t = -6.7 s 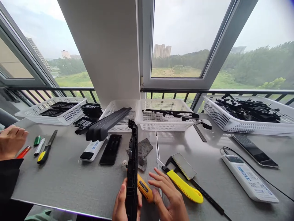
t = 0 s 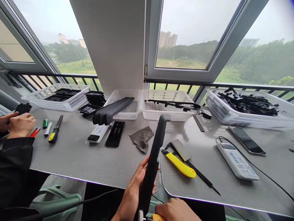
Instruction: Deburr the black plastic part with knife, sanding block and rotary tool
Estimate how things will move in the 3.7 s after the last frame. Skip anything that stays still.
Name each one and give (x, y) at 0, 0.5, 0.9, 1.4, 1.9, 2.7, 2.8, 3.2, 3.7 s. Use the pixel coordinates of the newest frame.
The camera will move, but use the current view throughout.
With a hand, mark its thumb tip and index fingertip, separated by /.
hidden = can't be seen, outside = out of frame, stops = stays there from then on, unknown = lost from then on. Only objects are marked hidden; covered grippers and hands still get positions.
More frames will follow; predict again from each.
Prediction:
long black plastic part: (151, 172) (158, 169) (157, 169) (155, 168) (156, 169) (158, 170) stops
orange rotary tool: (158, 218) (175, 173) (182, 156) (179, 182) (179, 182) (178, 191) (178, 189) (179, 186) (177, 188)
left hand: (144, 167)/(152, 157) (148, 174)/(154, 164) unknown
right hand: (149, 220)/(165, 220) (160, 165)/(172, 181) (171, 144)/(181, 160) (160, 178)/(174, 193) (162, 176)/(176, 191) (160, 186)/(176, 199) (160, 185)/(176, 198) (163, 179)/(176, 193) (160, 184)/(174, 197)

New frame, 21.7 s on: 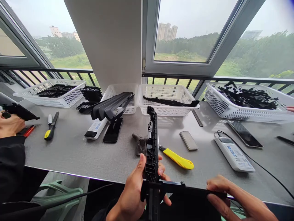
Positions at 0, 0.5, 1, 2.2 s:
black caliper: hidden hidden (181, 180) (195, 167)
left hand: (144, 151)/(162, 157) (145, 150)/(163, 158) (142, 152)/(161, 158) (141, 159)/(165, 168)

